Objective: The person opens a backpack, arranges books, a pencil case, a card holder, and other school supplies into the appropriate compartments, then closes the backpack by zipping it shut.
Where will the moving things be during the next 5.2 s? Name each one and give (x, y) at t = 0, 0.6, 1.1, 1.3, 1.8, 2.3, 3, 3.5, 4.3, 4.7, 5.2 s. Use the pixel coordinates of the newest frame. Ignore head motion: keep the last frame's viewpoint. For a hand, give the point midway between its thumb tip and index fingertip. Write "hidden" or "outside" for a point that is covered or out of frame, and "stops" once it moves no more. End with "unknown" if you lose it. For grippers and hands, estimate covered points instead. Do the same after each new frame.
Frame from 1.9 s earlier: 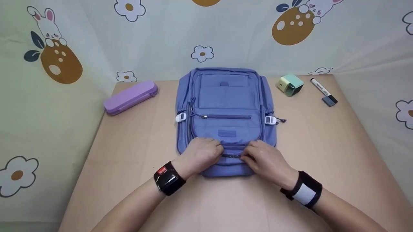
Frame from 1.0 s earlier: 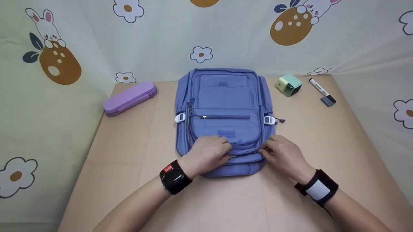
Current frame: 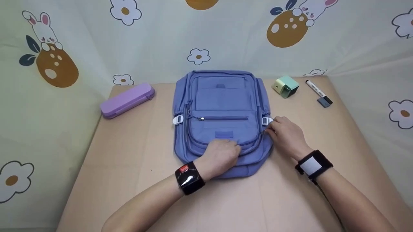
left hand: (233, 155) (239, 156) (242, 152) (243, 151) (242, 152) (237, 155) (216, 151) (217, 126) (209, 114) (148, 105) (117, 109)
right hand: (264, 134) (262, 134) (265, 130) (266, 122) (261, 105) (258, 119) (247, 146) (251, 125) (254, 111) stops

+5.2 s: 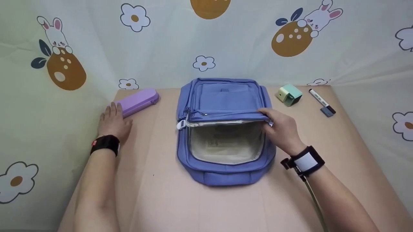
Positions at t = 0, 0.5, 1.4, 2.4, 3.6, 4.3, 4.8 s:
purple pencil case: (134, 103) (132, 103) (132, 103) (133, 102) (154, 132) (209, 134) (212, 127)
left hand: (122, 113) (121, 116) (114, 116) (120, 116) (133, 141) (189, 142) (203, 142)
right hand: (259, 117) (259, 118) (258, 119) (257, 119) (258, 106) (257, 107) (256, 109)

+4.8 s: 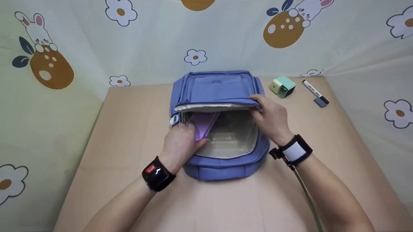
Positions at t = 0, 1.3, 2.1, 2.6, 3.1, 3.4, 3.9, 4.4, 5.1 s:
mint green and yellow pencil sharpener: (283, 87) (283, 87) (283, 87) (283, 87) (280, 85) (280, 85) (288, 96) (259, 134) (237, 126)
left hand: (197, 137) (188, 110) (194, 110) (194, 110) (195, 112) (194, 111) (193, 107) stops
right hand: (249, 102) (251, 108) (258, 114) (287, 94) (286, 86) (284, 88) (291, 101) (265, 135) (239, 128)

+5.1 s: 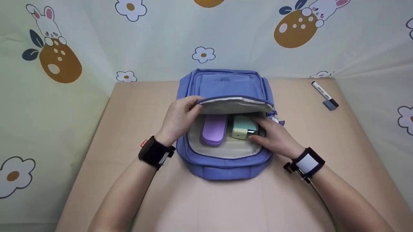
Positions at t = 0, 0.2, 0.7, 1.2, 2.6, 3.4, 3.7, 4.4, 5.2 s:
left hand: (202, 104) (202, 104) (201, 106) (204, 116) (205, 153) (256, 156) (253, 156) stops
right hand: (246, 128) (245, 128) (273, 123) (266, 118) (260, 152) (267, 109) (266, 108) (269, 112) (268, 126)

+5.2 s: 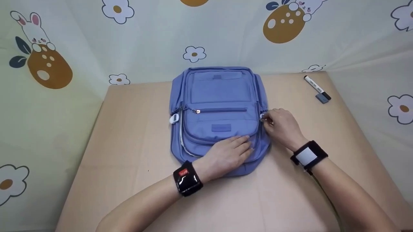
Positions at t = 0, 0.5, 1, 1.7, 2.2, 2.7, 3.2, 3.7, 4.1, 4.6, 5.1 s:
left hand: (244, 154) (240, 154) (241, 153) (214, 156) (215, 154) (211, 156) (193, 153) (193, 152) (194, 153) (199, 157) (212, 160)
right hand: (261, 122) (263, 125) (262, 147) (261, 146) (257, 157) (245, 162) (246, 162) (233, 163) (212, 162) (212, 162) (220, 162)

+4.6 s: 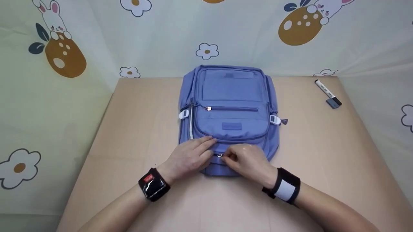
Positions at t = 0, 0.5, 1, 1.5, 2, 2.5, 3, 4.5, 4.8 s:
left hand: (208, 153) (221, 158) (214, 155) (212, 156) (191, 151) (192, 152) (191, 151) (181, 133) (181, 124)
right hand: (221, 160) (229, 160) (249, 154) (245, 151) (245, 151) (229, 154) (216, 153) (206, 147) (205, 147)

